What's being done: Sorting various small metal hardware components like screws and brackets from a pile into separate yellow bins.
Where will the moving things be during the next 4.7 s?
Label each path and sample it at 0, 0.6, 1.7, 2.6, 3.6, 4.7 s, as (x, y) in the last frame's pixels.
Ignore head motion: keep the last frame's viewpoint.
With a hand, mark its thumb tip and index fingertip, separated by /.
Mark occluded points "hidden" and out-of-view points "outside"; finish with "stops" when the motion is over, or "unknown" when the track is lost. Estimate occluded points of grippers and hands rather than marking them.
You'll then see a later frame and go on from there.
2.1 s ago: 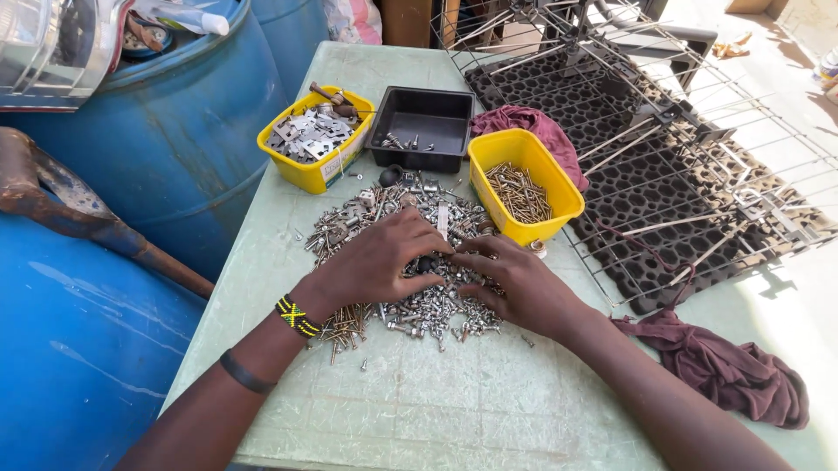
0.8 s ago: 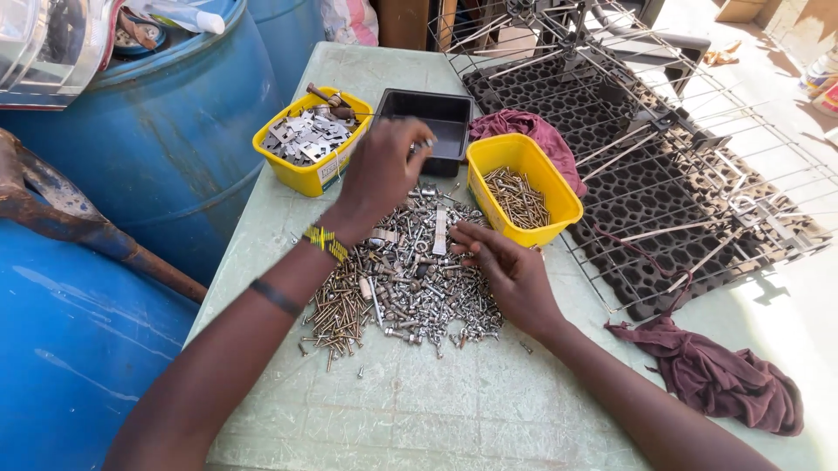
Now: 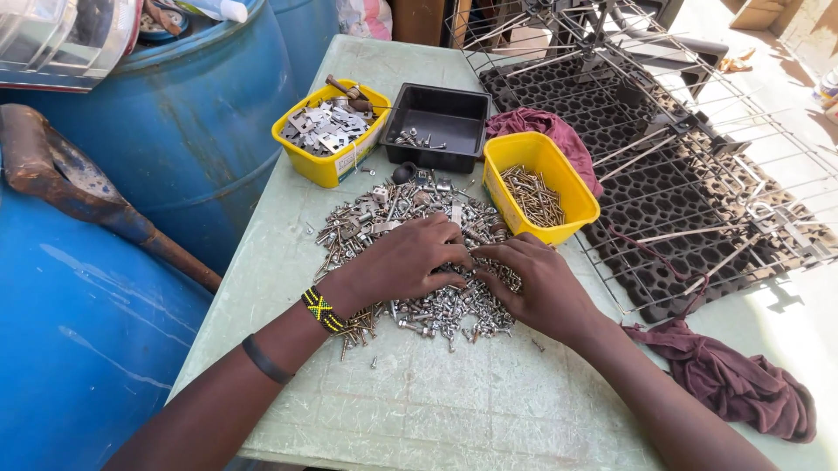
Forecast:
left hand: (467, 284)/(460, 268) (470, 268)/(462, 253) (473, 287)/(476, 263) (435, 206)/(433, 197) (483, 257)/(486, 247) (430, 163)/(431, 161)
right hand: (482, 277)/(472, 256) (478, 262)/(476, 250) (490, 271)/(484, 261) (494, 280)/(475, 265) (490, 260)/(489, 249) (471, 286)/(459, 277)

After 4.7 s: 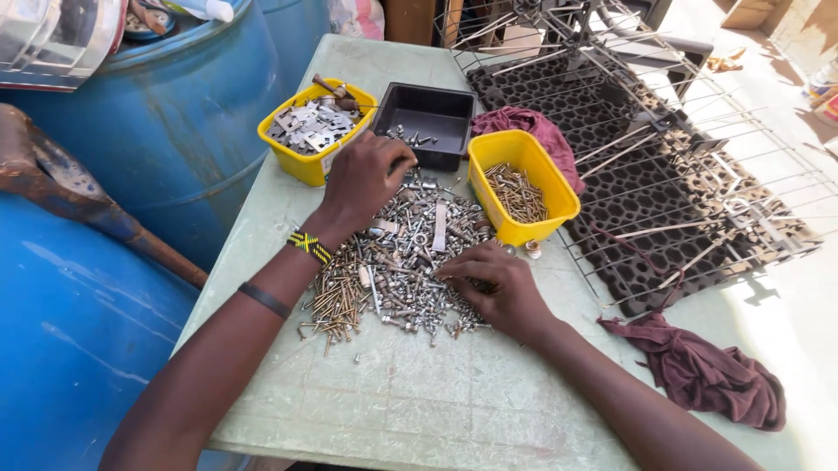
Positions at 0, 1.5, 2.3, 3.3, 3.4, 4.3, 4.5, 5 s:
left hand: (410, 161)/(411, 159) (410, 134)/(410, 131) (452, 254)/(458, 246) (458, 174)/(457, 171) (461, 225)/(467, 215) (433, 114)/(433, 107) (444, 201)/(450, 201) (396, 272)/(392, 266)
right hand: (449, 281)/(437, 273) (431, 293)/(425, 286) (459, 257)/(473, 247) (435, 282)/(429, 269) (441, 266)/(445, 251) (449, 262)/(449, 252) (457, 261)/(456, 257) (445, 295)/(435, 258)

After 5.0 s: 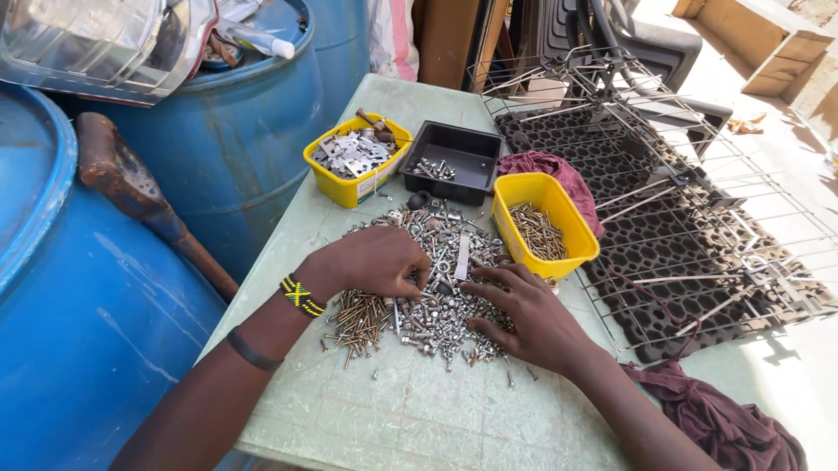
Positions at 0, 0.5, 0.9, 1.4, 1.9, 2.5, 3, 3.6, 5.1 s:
thick threaded bolt: hidden hidden hidden hidden hidden hidden (479, 285) (489, 283) (484, 265)
left hand: (420, 296)/(416, 290) (426, 276)/(427, 270) (453, 160)/(454, 131) (465, 276)/(475, 257) (459, 262)/(472, 246) (442, 255)/(456, 243) (447, 263)/(450, 248) (451, 245)/(460, 232) (468, 263)/(472, 245)
right hand: (467, 322)/(460, 286) (475, 312)/(471, 300) (474, 313)/(468, 300) (467, 326)/(466, 274) (474, 312)/(470, 279) (470, 309)/(462, 287) (489, 297)/(485, 274) (487, 302)/(481, 275) (504, 272)/(496, 255)

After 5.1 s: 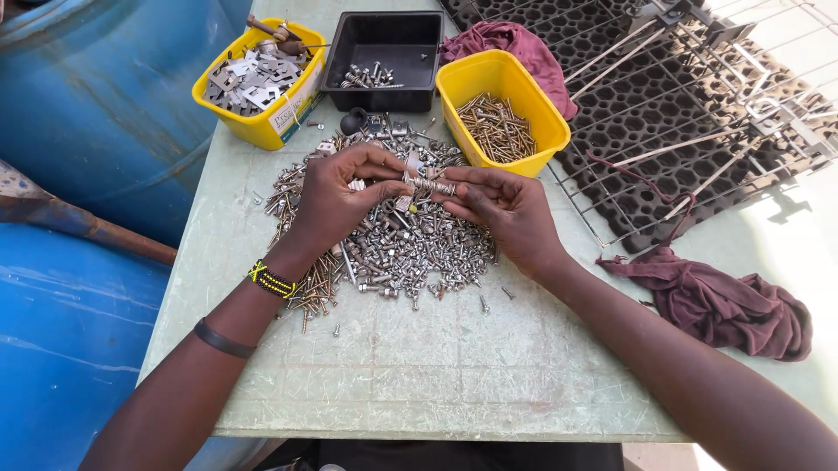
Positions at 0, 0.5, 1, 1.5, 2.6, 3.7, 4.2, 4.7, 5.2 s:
thick threaded bolt: (432, 186) (408, 124) (381, 85) hidden hidden hidden hidden hidden hidden
long silver bolt: hidden hidden hidden hidden hidden (349, 145) (366, 104) (387, 69) (387, 69)
left hand: (411, 187)/(411, 165) (381, 129)/(384, 125) (361, 78)/(378, 69) (338, 227)/(330, 219) (318, 127)/(329, 124) (352, 159)/(350, 136) (364, 107)/(364, 99) (355, 43)/(388, 5) (335, 166)/(340, 160)
right hand: (457, 189)/(446, 169) (449, 193)/(436, 168) (424, 251)/(406, 225) (417, 250)/(406, 235) (419, 245)/(409, 236) (426, 246)/(410, 237) (425, 245)/(411, 237) (427, 248)/(408, 237) (409, 321)/(381, 237)

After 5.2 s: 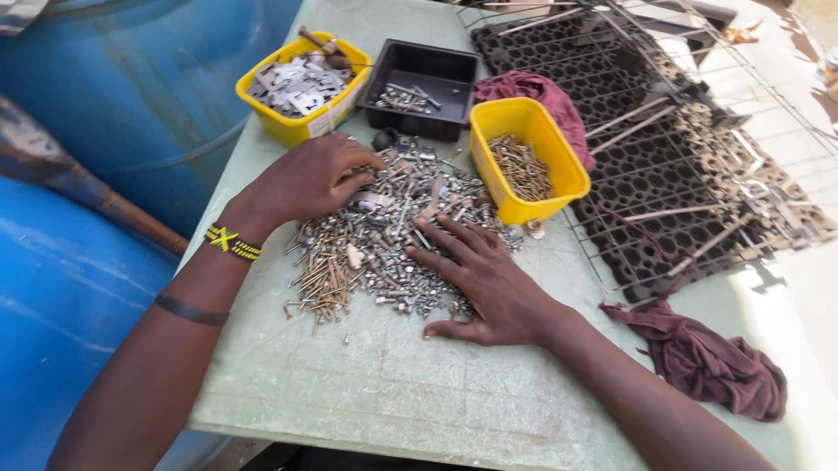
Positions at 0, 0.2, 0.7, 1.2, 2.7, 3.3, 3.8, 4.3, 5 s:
small silver screw: hidden hidden hidden hidden hidden (449, 233) (444, 225) (446, 227) (428, 85)
left hand: (370, 178)/(375, 174) (369, 190)/(370, 183) (383, 202)/(381, 188) (325, 261)/(316, 228) (407, 210)/(414, 213) (451, 240)/(463, 202) (440, 222)/(445, 221) (439, 231)/(442, 220) (424, 87)/(424, 88)
right hand: (422, 337)/(406, 252) (416, 312)/(403, 245) (427, 232)/(410, 217) (428, 226)/(411, 212) (423, 242)/(413, 227) (456, 231)/(460, 213) (453, 228)/(453, 210) (450, 232)/(452, 215) (456, 238)/(452, 221)

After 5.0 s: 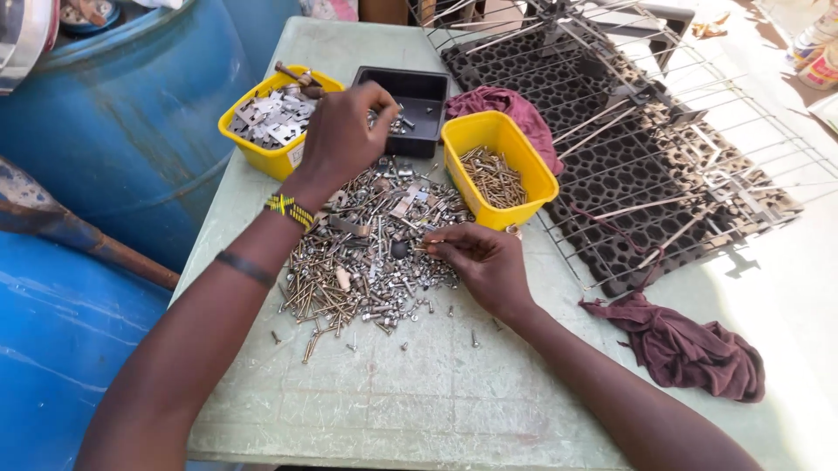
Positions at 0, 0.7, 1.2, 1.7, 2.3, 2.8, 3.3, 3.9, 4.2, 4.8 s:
small brass ring: (427, 245) (426, 249) (433, 244) (530, 151) hidden hidden hidden hidden hidden hidden
short silver bolt: hidden hidden hidden hidden hidden (412, 224) (425, 233) (396, 126) hidden hidden
left hand: (392, 111)/(392, 112) (382, 104)/(383, 106) (451, 153)/(470, 133) (413, 229)/(428, 221) (415, 270)/(421, 259) (407, 236)/(416, 215) (421, 249)/(428, 218) (394, 134)/(396, 123) (418, 167)/(432, 165) (418, 248)/(425, 232)
right hand: (432, 250)/(426, 234) (429, 253)/(426, 238) (435, 247)/(431, 232) (529, 159)/(533, 142) (523, 163)/(514, 141) (427, 253)/(414, 220) (434, 243)/(431, 231) (438, 243)/(433, 238) (451, 231)/(443, 227) (432, 252)/(430, 233)

